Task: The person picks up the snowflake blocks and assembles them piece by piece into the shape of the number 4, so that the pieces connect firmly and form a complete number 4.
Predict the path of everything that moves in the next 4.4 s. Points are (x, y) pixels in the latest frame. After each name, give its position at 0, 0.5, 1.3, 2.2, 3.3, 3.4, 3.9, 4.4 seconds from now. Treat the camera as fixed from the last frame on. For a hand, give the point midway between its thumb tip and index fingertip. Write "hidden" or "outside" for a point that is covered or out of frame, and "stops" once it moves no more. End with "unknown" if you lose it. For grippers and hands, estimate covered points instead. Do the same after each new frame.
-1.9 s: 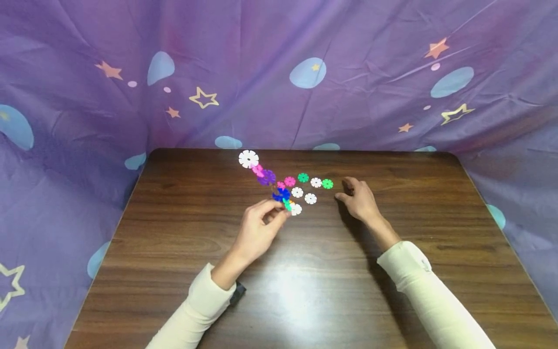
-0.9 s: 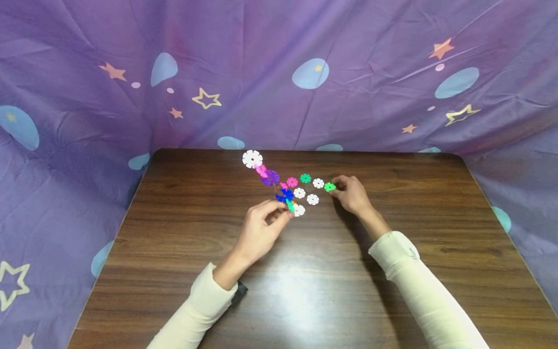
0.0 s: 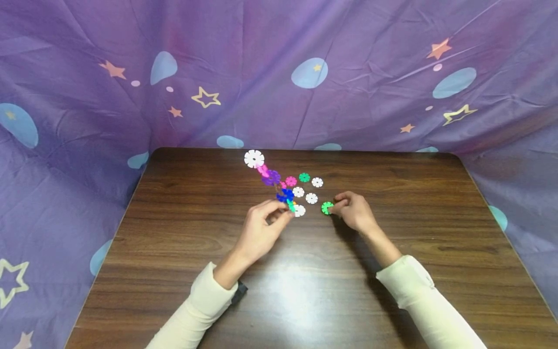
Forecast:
light green snowflake block: (327, 207) (327, 211) (322, 203) (306, 203) (294, 200) stops
right hand: (339, 203) (338, 208) (334, 200) (316, 200) (339, 212) (343, 210) (342, 202) (331, 197)

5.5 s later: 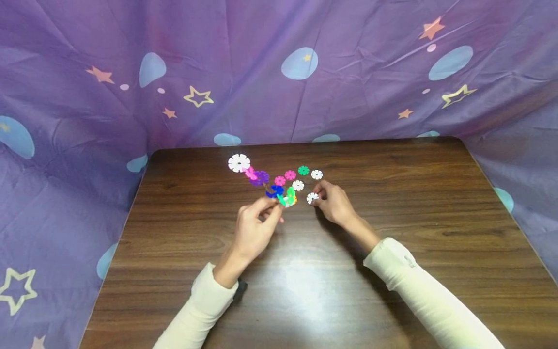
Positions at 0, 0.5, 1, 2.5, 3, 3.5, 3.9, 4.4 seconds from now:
white snowflake block: (312, 198) (315, 202) (313, 195) (300, 188) (293, 188) (288, 185) stops
right hand: (320, 198) (325, 201) (324, 196) (314, 186) (309, 188) (305, 186) (328, 190) (345, 185)

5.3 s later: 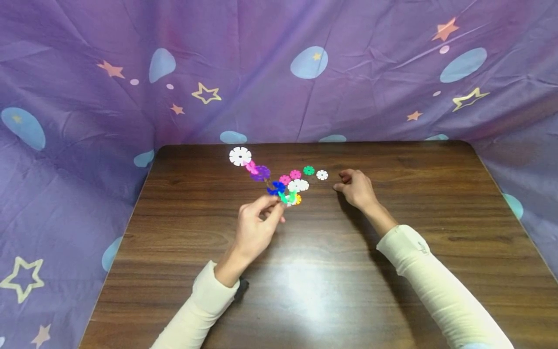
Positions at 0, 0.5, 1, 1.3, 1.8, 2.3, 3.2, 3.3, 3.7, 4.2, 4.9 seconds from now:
multicolored snowflake block assembly: (267, 179) (266, 179) (265, 179) (263, 179) (262, 179) (265, 181) (274, 182) (273, 181) (275, 182) stops
white snowflake block: (322, 174) (322, 174) (322, 174) (322, 174) (320, 174) (322, 187) (324, 184) (323, 183) (321, 177) (321, 175) (312, 176)
right hand: (344, 179) (341, 178) (338, 176) (335, 175) (329, 176) (330, 188) (333, 184) (333, 183) (332, 177) (330, 174) (322, 177)

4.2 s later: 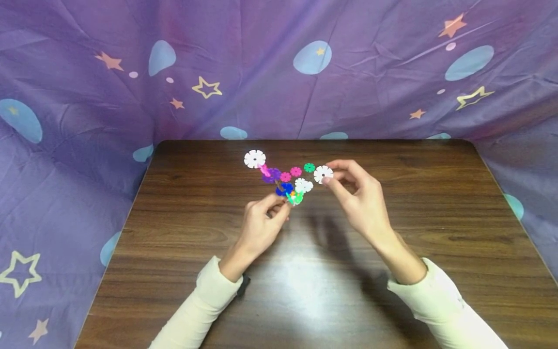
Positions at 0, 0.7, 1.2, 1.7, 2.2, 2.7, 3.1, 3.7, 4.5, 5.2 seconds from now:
multicolored snowflake block assembly: (276, 181) (279, 183) (277, 182) (276, 186) (276, 179) (271, 191) (265, 189) (260, 188) (256, 189) (256, 187)
light green snowflake block: (298, 197) (300, 198) (297, 197) (296, 199) (297, 194) (296, 197) (293, 195) (287, 195) (283, 196) hidden
white snowflake block: (301, 186) (301, 186) (299, 184) (297, 185) (299, 183) (297, 187) (293, 186) (286, 186) (283, 187) (281, 188)
white snowflake block: (323, 174) (314, 176) (308, 175) (302, 176) (307, 171) (302, 178) (298, 177) (289, 175) (285, 176) (286, 180)
left hand: (297, 203) (298, 204) (297, 202) (297, 203) (299, 197) (302, 197) (297, 199) (293, 192) stops
right hand: (332, 173) (323, 176) (316, 176) (311, 177) (316, 171) (312, 177) (334, 173) (341, 190) (338, 173) (326, 166)

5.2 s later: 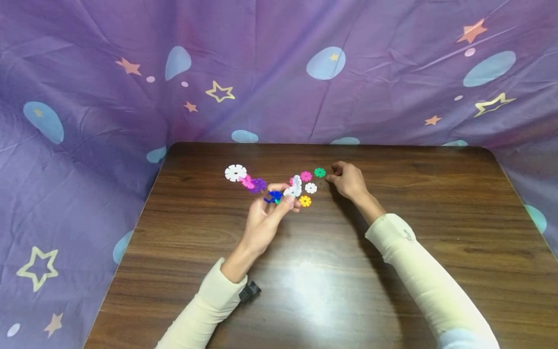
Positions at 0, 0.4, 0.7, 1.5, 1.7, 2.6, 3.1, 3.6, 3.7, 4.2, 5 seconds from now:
multicolored snowflake block assembly: (266, 191) (264, 193) (265, 196) (269, 198) (271, 197) (275, 197) stops
white snowflake block: (291, 192) (290, 195) (290, 196) (295, 200) (296, 199) (300, 200) (302, 202) (305, 204) (305, 204) (306, 205) (300, 202)
white snowflake block: (296, 184) (295, 188) (295, 189) (301, 192) (301, 193) (306, 193) (309, 195) (312, 197) (313, 197) (314, 198) (309, 196)
dark green snowflake block: (320, 173) (319, 172) (320, 172) (339, 184) (342, 186) (340, 191) (343, 189) (337, 192) (336, 193) (329, 194) (313, 192)
left hand: (300, 194) (299, 194) (300, 195) (305, 200) (306, 200) (310, 201) (312, 202) (314, 204) (314, 205) (315, 207) (309, 203)
right hand: (337, 171) (330, 168) (328, 171) (349, 176) (349, 180) (345, 187) (346, 185) (340, 186) (340, 187) (334, 190) (325, 188)

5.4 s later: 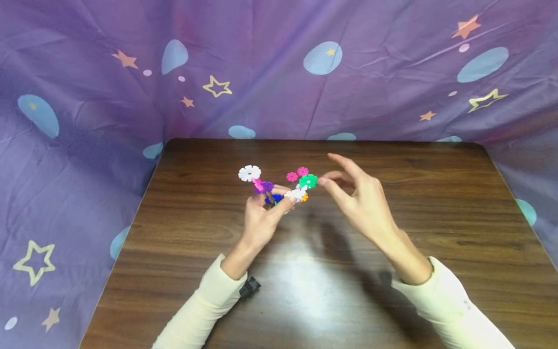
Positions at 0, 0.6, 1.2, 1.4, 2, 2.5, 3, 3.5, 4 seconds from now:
dark brown snowflake block: hidden hidden hidden hidden hidden hidden (317, 179) (321, 186) (320, 191)
right hand: (330, 169) (356, 192) (348, 182) (346, 181) (339, 178) (330, 176) (322, 178) (327, 184) (331, 185)

